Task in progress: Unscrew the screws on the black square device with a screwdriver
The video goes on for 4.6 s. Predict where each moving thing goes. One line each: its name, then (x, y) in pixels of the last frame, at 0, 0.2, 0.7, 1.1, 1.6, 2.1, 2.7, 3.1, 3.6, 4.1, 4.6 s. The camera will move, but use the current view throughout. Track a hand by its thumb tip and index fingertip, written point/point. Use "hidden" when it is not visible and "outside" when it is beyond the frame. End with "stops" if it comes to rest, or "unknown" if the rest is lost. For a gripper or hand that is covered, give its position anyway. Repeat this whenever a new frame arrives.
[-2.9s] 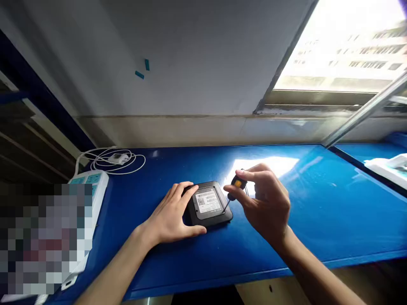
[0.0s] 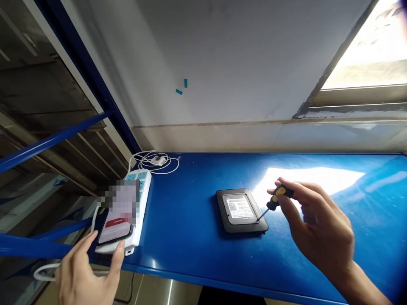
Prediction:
left hand: (119, 242)/(95, 229) (123, 239)/(101, 227) (134, 237)/(110, 223) (130, 242)/(108, 232) (245, 253)/(229, 203) (250, 244)/(237, 195) (252, 245)/(237, 194) (246, 241)/(237, 195) stops
right hand: (277, 200)/(282, 179) (278, 200)/(284, 181) (282, 203)/(291, 185) (284, 202)/(291, 184) (281, 202)/(286, 182) (280, 197)/(280, 184) (280, 194)/(276, 179) (274, 197)/(279, 181) (278, 197)/(278, 179) (285, 198)/(279, 179) (289, 200)/(279, 180)

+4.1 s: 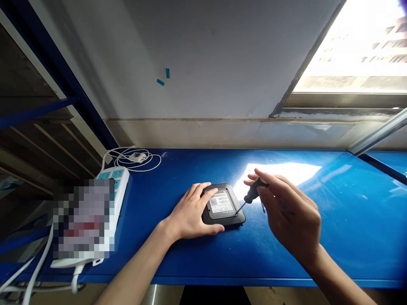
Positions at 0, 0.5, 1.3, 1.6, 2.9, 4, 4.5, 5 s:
black and yellow screwdriver: (251, 196) (251, 197) (251, 196) (251, 197) (250, 196) (223, 191) (215, 191) (214, 192)
right hand: (260, 190)/(256, 172) (263, 192)/(255, 173) (253, 189)/(254, 174) (262, 192)/(257, 176) (260, 190)/(252, 177) (231, 185)/(226, 166) (221, 186)/(215, 168) (220, 187)/(214, 170)

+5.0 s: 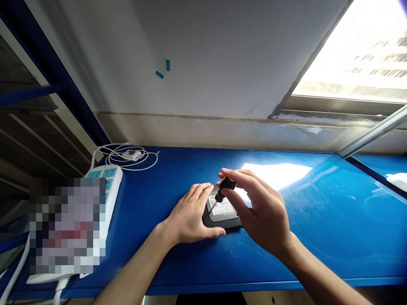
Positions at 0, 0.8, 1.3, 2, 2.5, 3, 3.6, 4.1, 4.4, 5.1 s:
right hand: (226, 189)/(221, 172) (218, 189)/(213, 172) (213, 189)/(210, 176) (223, 184)/(213, 171) (222, 187)/(217, 177) (223, 185)/(214, 174) (221, 186)/(210, 172) (225, 186)/(217, 167) (219, 186)/(216, 176) (221, 188)/(213, 177)

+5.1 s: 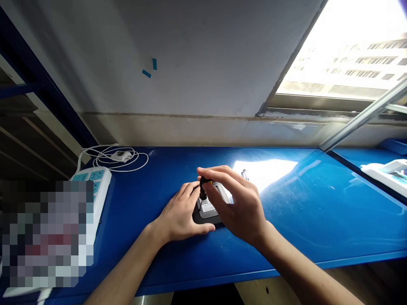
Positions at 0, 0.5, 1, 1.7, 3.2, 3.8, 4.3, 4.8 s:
right hand: (207, 183)/(198, 173) (206, 184)/(197, 170) (207, 185)/(198, 165) (197, 183)/(197, 175) (201, 182)/(198, 174) stops

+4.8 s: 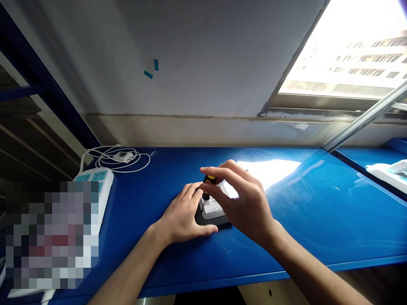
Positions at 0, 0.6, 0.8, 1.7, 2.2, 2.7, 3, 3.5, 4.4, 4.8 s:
black and yellow screwdriver: (207, 193) (205, 193) (207, 193) (202, 197) (209, 189) (235, 163) (232, 166) (229, 167) (233, 168) (234, 168)
left hand: (215, 229)/(210, 186) (217, 230)/(211, 187) (216, 230)/(210, 186) (215, 228)/(212, 194) (216, 229)/(210, 188) stops
right hand: (205, 184)/(201, 172) (205, 185)/(203, 175) (206, 184)/(208, 181) (207, 190)/(196, 182) (213, 181)/(208, 166) (237, 158)/(238, 144) (236, 161)/(231, 148) (233, 160)/(226, 151) (233, 159)/(231, 150) (238, 163)/(230, 154)

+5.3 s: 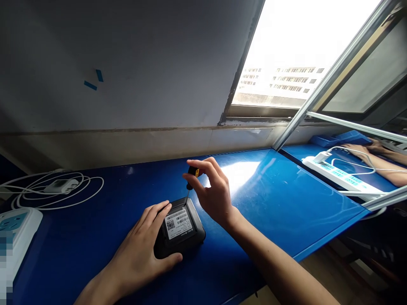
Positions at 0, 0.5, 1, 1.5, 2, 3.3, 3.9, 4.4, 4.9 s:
black and yellow screwdriver: (190, 183) (193, 175) (192, 185) (193, 184) (214, 199) (201, 218) stops
left hand: (177, 248)/(173, 205) (172, 243)/(170, 205) (176, 246)/(172, 205) (179, 249)/(172, 204) (176, 249)/(172, 203) (179, 254)/(173, 203) (180, 256)/(172, 201) (178, 255)/(167, 198) (178, 256)/(167, 200)
right hand: (186, 174)/(186, 165) (190, 173)/(183, 163) (194, 178)/(183, 169) (188, 173)/(187, 164) (214, 187)/(214, 164) (206, 205)/(194, 193) (196, 204)/(195, 190) (198, 201)/(198, 199) (201, 201)/(198, 197)

